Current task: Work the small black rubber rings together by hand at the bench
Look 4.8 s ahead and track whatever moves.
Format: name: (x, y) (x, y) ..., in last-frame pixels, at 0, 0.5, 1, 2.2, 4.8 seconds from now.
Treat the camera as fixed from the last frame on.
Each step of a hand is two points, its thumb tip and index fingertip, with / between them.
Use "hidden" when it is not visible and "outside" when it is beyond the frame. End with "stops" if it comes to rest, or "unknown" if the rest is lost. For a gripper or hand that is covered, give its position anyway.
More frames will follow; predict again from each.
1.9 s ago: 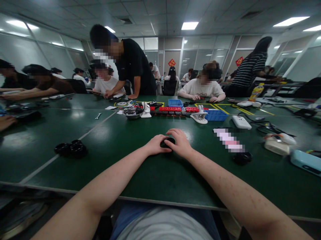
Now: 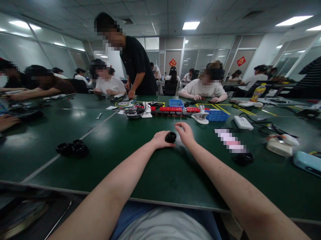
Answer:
left hand: (175, 146)/(171, 134) (174, 144)/(169, 137) (175, 147)/(172, 140) (177, 146)/(171, 140) (178, 148)/(176, 140)
right hand: (175, 127)/(174, 127) (167, 135)/(171, 133) (173, 136)/(167, 138) (170, 135)/(174, 135) (171, 134)/(173, 131)

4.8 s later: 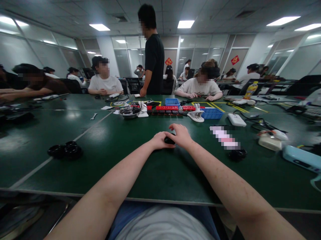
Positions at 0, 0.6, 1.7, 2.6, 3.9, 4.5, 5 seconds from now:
right hand: (167, 132)/(169, 130) (166, 135)/(169, 135) (168, 131)/(173, 128) (168, 140)/(165, 143) (169, 137)/(174, 133) (171, 138)/(167, 138) (170, 131)/(170, 131)

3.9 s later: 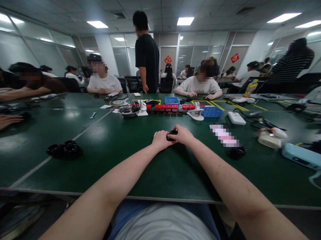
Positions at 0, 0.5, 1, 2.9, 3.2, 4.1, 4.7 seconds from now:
left hand: (176, 142)/(170, 137) (173, 144)/(171, 139) (176, 147)/(172, 137) (176, 146)/(172, 135) (177, 145)/(171, 140) (174, 146)/(174, 139) (176, 149)/(174, 140)
right hand: (169, 135)/(174, 131) (171, 136)/(167, 136) (170, 129)/(170, 129) (168, 130)/(173, 128) (167, 135)/(172, 135) (169, 136)/(165, 139) (166, 131)/(170, 128)

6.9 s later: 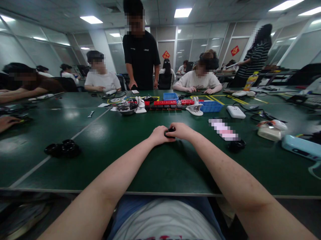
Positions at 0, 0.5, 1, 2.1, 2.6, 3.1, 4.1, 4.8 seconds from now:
right hand: (167, 134)/(170, 131) (169, 135)/(165, 137) (166, 129)/(172, 128) (171, 138)/(167, 137) (166, 130)/(171, 129) (170, 137)/(168, 132) (167, 128)/(173, 127) (171, 135)/(167, 132)

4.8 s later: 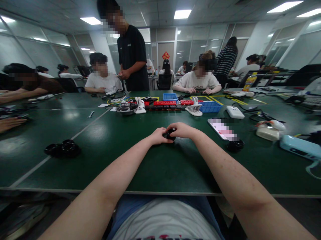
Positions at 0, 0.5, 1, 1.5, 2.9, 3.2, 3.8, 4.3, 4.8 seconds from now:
bunch of small black rubber rings: (169, 134) (170, 135) (170, 135) (171, 135) (170, 138) (171, 137) (172, 134) (171, 139) (173, 140)
right hand: (171, 135)/(167, 132) (170, 133)/(166, 135) (168, 122)/(173, 121) (165, 129)/(173, 129) (168, 135)/(166, 137) (168, 125)/(169, 125) (167, 136)/(170, 132) (169, 140)/(165, 143) (169, 136)/(172, 133)

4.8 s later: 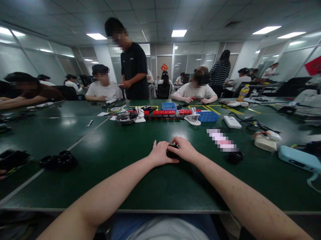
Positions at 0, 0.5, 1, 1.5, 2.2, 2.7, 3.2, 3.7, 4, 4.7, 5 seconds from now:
left hand: (179, 162)/(173, 146) (177, 158)/(171, 150) (173, 158)/(173, 152) (179, 161)/(173, 142) (174, 160)/(172, 151) (177, 162)/(173, 143) (179, 158)/(173, 149) (173, 162)/(172, 155) (174, 162)/(176, 152) (177, 157)/(170, 150) (175, 158)/(173, 149)
right hand: (169, 147)/(172, 144) (169, 146)/(171, 145) (170, 151)/(167, 153) (176, 137)/(178, 140) (172, 151)/(167, 152) (172, 141)/(172, 140) (170, 146)/(173, 147) (167, 154)/(166, 153) (168, 154)/(166, 151) (170, 147)/(174, 146) (173, 149)/(169, 146)

